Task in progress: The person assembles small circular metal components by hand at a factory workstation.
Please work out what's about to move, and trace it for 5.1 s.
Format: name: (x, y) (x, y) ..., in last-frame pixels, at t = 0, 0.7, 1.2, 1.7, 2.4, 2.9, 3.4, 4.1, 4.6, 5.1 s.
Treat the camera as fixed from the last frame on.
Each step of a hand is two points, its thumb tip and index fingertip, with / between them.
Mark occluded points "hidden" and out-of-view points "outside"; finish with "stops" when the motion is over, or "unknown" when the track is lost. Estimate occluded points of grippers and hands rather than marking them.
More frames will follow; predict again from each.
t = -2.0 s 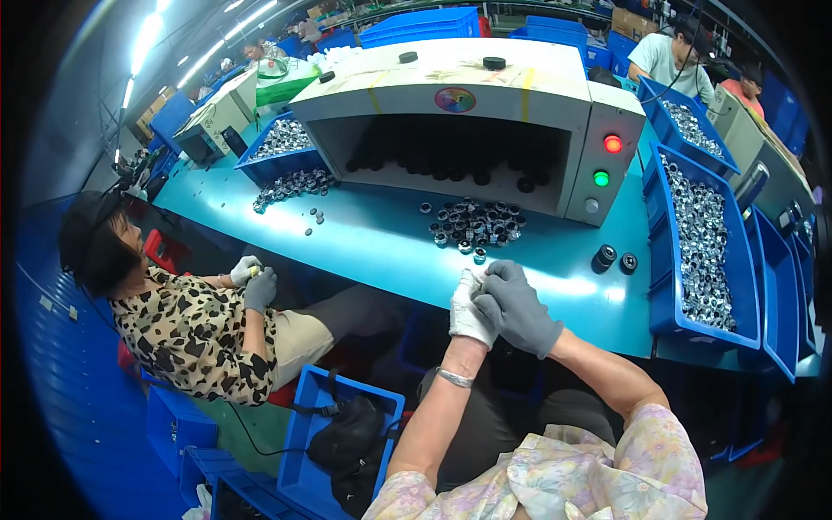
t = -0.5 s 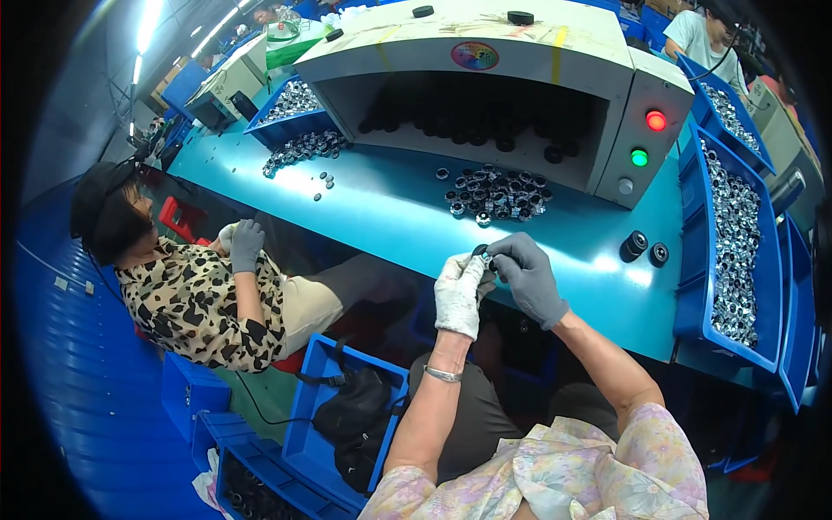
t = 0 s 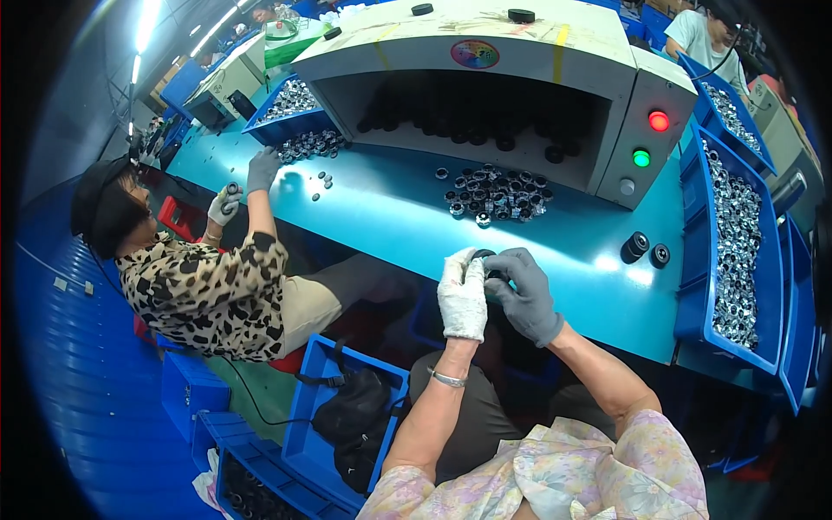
black toy wheel with chrome hub: (484, 259) (491, 262) (488, 278) (502, 281) (527, 278) (574, 245) (561, 248) (552, 253) (546, 257) (540, 267)
left hand: (479, 261)/(478, 253) (476, 261)/(487, 251) (492, 286)/(486, 261) (503, 290)/(497, 270) (529, 282)/(525, 274) (569, 253)/(564, 241) (562, 261)/(558, 244) (529, 273)/(528, 262) (547, 264)/(543, 252) (541, 274)/(537, 266)
right hand: (490, 285)/(490, 267) (501, 274)/(498, 259) (496, 296)/(498, 278) (512, 292)/(508, 277) (536, 283)/(529, 275) (582, 252)/(578, 247) (574, 252)/(569, 246) (535, 267)/(538, 268) (557, 260)/(549, 255) (547, 272)/(545, 266)

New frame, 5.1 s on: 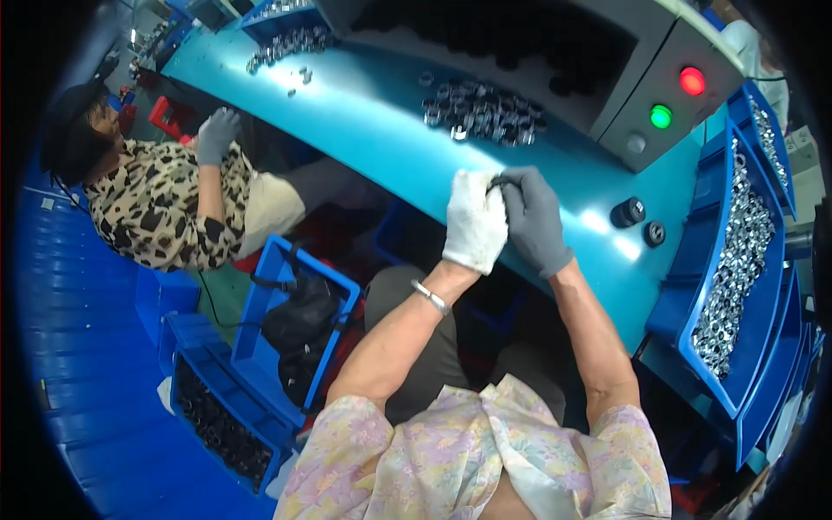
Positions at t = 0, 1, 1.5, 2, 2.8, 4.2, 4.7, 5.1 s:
black toy wheel with chrome hub: (499, 183) (494, 184) (484, 191) (483, 197) (485, 192) hidden hidden hidden
black rubber toy tire: hidden hidden hidden hidden hidden (451, 209) (451, 200) (420, 173)
left hand: (498, 191)/(495, 180) (482, 177)/(491, 168) (470, 178)/(484, 177) (474, 180)/(484, 179) (471, 174)/(479, 176) (446, 187)/(451, 185) (458, 178)/(457, 182) (415, 165)/(422, 156)
right hand: (508, 191)/(507, 184) (502, 188)/(498, 175) (478, 213)/(486, 183) (476, 218)/(481, 189) (475, 220)/(482, 180) (462, 290)/(473, 276) (483, 201)/(483, 190) (505, 127)/(507, 118)

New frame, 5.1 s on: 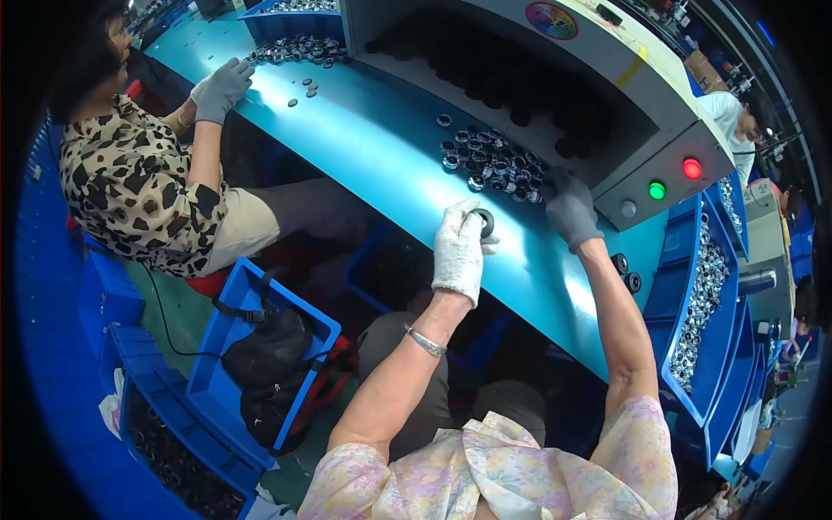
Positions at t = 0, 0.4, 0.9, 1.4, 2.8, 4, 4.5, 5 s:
black rubber toy tire: (481, 222) (494, 221) (522, 223) (553, 232) (587, 235) (595, 241) (585, 247) (580, 250)
chrome spoked wheel hub: hidden hidden (563, 236) (577, 237) (589, 241) (597, 243) (585, 248) (580, 251)
left hand: (479, 214)/(482, 205) (496, 227)/(486, 208) (527, 229)/(516, 210) (554, 238)/(546, 219) (582, 244)/(582, 219) (590, 251)/(589, 233) (577, 255)/(584, 234) (577, 258)/(577, 240)
right hand: (549, 186)/(550, 178) (533, 220)/(535, 208) (570, 225)/(557, 222) (580, 247)/(579, 221) (595, 253)/(593, 223) (603, 245)/(595, 242) (592, 251)/(585, 244) (584, 258)/(582, 240)

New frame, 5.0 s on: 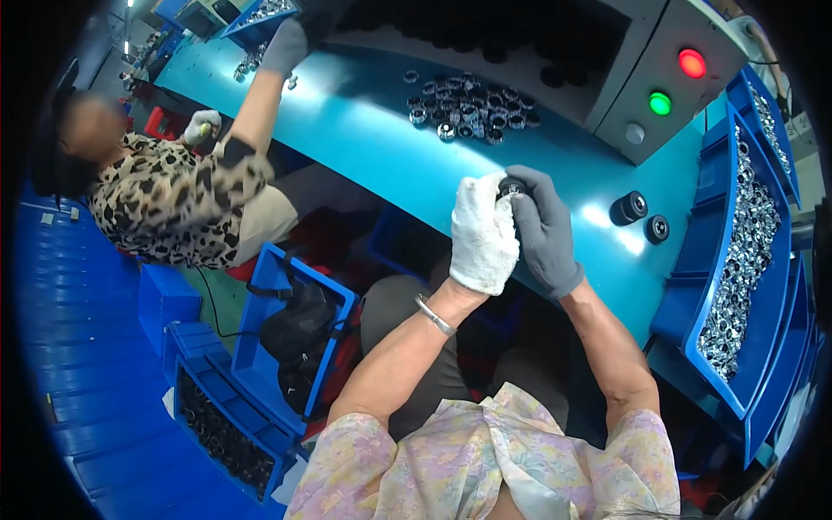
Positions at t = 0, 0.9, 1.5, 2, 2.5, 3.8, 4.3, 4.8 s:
black rubber toy tire: (512, 190) (512, 208) (504, 199) (507, 197) (514, 183) (421, 307) (429, 325) hidden
chrome spoked wheel hub: (512, 191) (511, 212) (503, 196) (505, 196) hidden (421, 307) hidden hidden
left hand: (510, 200)/(505, 177) (503, 214)/(507, 197) (488, 189)/(491, 173) (494, 190)/(497, 170) (511, 194)/(506, 171) (410, 291)/(427, 272) (378, 249)/(394, 243) (386, 249)/(397, 245)
right hand: (518, 199)/(514, 177) (520, 214)/(515, 199) (502, 223)/(501, 181) (500, 226)/(507, 182) (526, 195)/(515, 178) (414, 337)/(421, 292) (432, 341)/(438, 316) (586, 252)/(619, 222)

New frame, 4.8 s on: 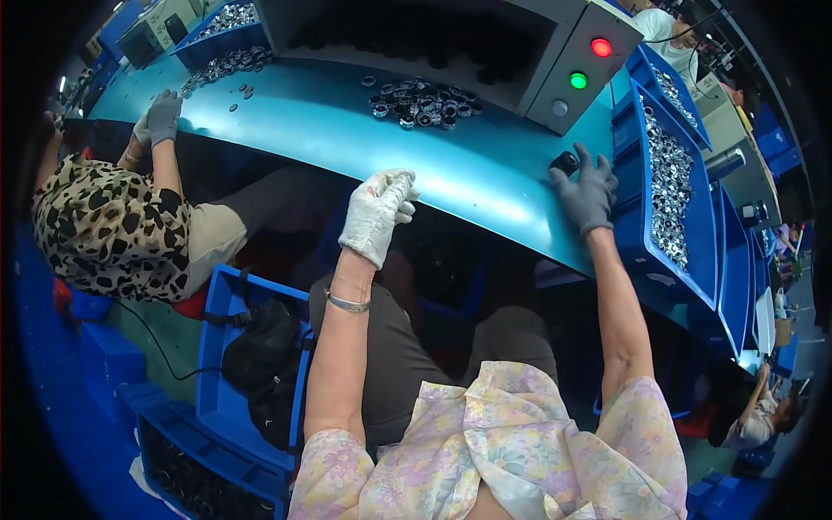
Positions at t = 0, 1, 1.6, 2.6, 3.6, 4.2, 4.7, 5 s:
left hand: (409, 177)/(412, 178) (391, 187)/(396, 189) (408, 239)/(413, 236) (557, 467)/(558, 454) (617, 437)/(613, 430) (629, 398)/(623, 391) (573, 355)/(565, 355) (584, 353)/(577, 351)
right hand: (558, 176)/(578, 149) (457, 288)/(452, 261) (552, 303)/(551, 294) (560, 293)/(564, 288) (581, 262)/(578, 254) (587, 255)/(584, 244) (692, 269)/(619, 303) (613, 267)/(574, 283)

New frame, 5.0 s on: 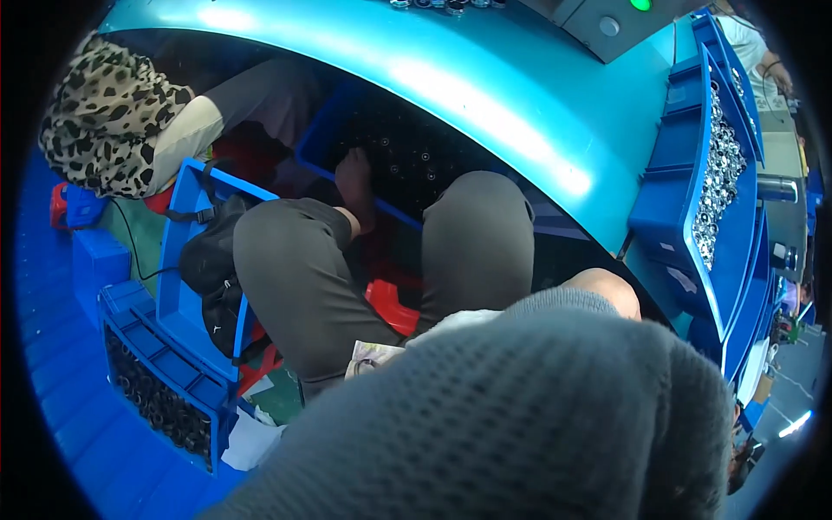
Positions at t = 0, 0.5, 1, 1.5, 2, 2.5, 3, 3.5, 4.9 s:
left hand: (560, 343)/(552, 336) (454, 420)/(460, 410) (429, 423)/(435, 413) (418, 409)/(425, 400) (418, 391)/(425, 385) (395, 381)/(403, 375) (394, 373)/(399, 363) (411, 367)/(422, 355) (392, 361)/(401, 353)
right hand: (686, 248)/(564, 253) (300, 386)/(274, 311) (442, 215)/(439, 161) (446, 206)/(429, 155) (447, 197)/(427, 143) (446, 195)/(424, 140) (453, 179)/(431, 125) (477, 163)/(456, 101) (458, 176)/(433, 125)

